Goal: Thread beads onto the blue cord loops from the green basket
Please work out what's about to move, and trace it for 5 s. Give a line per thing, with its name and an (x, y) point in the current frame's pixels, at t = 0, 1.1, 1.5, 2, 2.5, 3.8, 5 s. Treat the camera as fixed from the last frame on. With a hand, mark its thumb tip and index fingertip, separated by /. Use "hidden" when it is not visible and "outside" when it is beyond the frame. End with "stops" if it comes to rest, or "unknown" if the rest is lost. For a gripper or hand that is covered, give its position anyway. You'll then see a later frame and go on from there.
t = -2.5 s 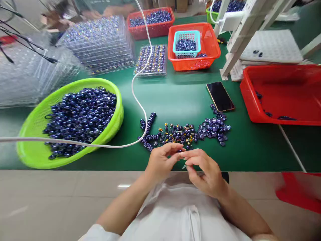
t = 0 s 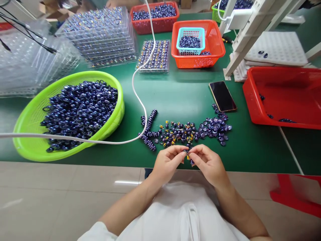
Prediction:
right hand: (191, 154)/(190, 155) (194, 159)/(193, 158) (193, 160)/(191, 159) (196, 153)/(195, 155) (197, 153)/(196, 156) (196, 159)/(187, 155) (196, 163)/(191, 159)

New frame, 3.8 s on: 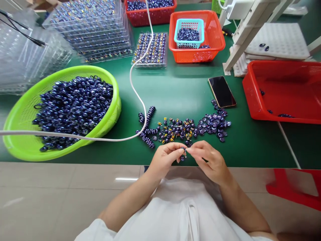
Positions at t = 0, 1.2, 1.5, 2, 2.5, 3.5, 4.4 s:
blue loop piece with bead ends: (184, 154) (190, 156) (192, 155) (189, 156) (191, 154) (195, 154) (191, 157)
left hand: (186, 150)/(187, 149) (186, 152)/(190, 149) (190, 156)/(192, 147) stops
right hand: (196, 156)/(187, 152) (195, 159)/(191, 156) (197, 156)/(194, 154) (194, 160)/(188, 150) (193, 156)/(191, 152) (192, 156)/(195, 157) (201, 163)/(202, 164)

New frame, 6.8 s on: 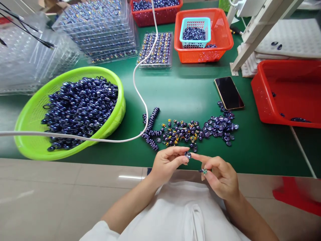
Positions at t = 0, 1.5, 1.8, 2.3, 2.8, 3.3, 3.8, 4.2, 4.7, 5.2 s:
blue loop piece with bead ends: (193, 160) (193, 161) (193, 161) (193, 161) (194, 161) (197, 161) (200, 162) (195, 158) (190, 156) (189, 157)
left hand: (189, 159)/(188, 150) (190, 161)/(189, 153) (189, 162)/(188, 153) (190, 165)/(189, 155) (190, 164)/(191, 156) (191, 165)/(197, 157) (191, 165)/(200, 158) (192, 162)/(200, 155) (190, 153)/(189, 150) (188, 154)/(188, 153)
right hand: (204, 170)/(206, 172) (204, 170)/(206, 172) (203, 169)/(205, 172) (204, 170)/(205, 173) (205, 165)/(206, 168) (195, 161)/(200, 167) (197, 161)/(203, 167) (194, 158)/(200, 162) (192, 154)/(191, 153) (196, 162)/(195, 157)

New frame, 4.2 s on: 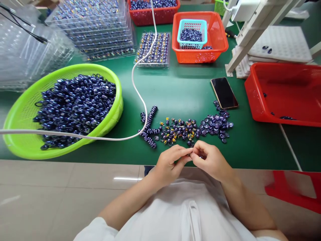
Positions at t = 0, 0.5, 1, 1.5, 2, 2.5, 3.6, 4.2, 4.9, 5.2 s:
blue loop piece with bead ends: (193, 154) (187, 152) (186, 154) (194, 153) (193, 154) (191, 153) (189, 154) (195, 156) stops
left hand: (189, 158)/(197, 151) (187, 150)/(186, 147) (186, 151)/(185, 149) (194, 151)/(193, 150) (194, 152)/(194, 151) (190, 155)/(196, 149) (189, 151)/(189, 149) stops
right hand: (192, 154)/(197, 158) (189, 151)/(188, 150) (193, 158)/(192, 154) (197, 154)/(196, 154) (198, 155)/(196, 154) (196, 153)/(194, 156) (198, 158)/(192, 152) (198, 159)/(194, 153) (194, 154)/(194, 151) (197, 157)/(196, 154)

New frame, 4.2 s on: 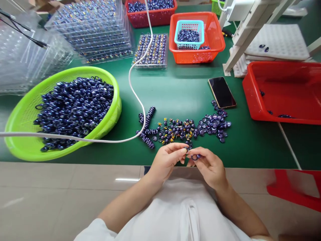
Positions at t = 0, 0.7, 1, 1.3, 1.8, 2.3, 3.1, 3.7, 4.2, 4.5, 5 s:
blue loop piece with bead ends: (193, 156) (193, 153) (192, 154) (189, 157) (190, 156) (190, 156) (189, 155) (191, 157) (190, 148) (186, 148) (183, 145)
small blue bead cap: hidden hidden hidden hidden hidden hidden hidden hidden (222, 140) (219, 144) (191, 148)
left hand: (188, 150)/(188, 148) (187, 152)/(188, 148) (186, 152)/(187, 149) (187, 152)/(188, 149) (188, 155)/(190, 151) (188, 156)/(191, 151) (186, 155)/(189, 148) (190, 156)/(194, 155) (191, 149)/(192, 143) (187, 146)/(188, 144) (186, 145)/(185, 142)
right hand: (196, 159)/(192, 153) (191, 154)/(192, 151) (194, 157)/(193, 154) (195, 161)/(190, 160) (195, 159)/(193, 157) (195, 158)/(192, 155) (193, 153)/(191, 153) (196, 154)/(195, 157) (224, 141)/(223, 140) (219, 145)/(218, 141) (194, 152)/(192, 148)

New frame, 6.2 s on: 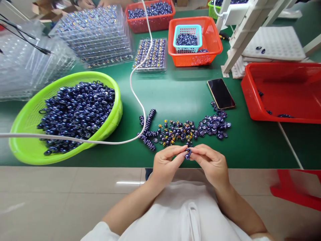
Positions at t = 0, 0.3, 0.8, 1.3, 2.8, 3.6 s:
blue loop piece with bead ends: (188, 154) (189, 154) (192, 155) (188, 157) (227, 164) (214, 177)
left hand: (186, 153)/(189, 148) (185, 155)/(191, 149) (187, 158)/(192, 151) (184, 157)/(190, 152) (242, 175)/(233, 157) (224, 190)/(217, 169)
right hand: (192, 155)/(190, 151) (191, 155)/(189, 152) (191, 155)/(189, 149) (188, 154)/(185, 150) (230, 168)/(228, 170) (215, 177)/(216, 182)

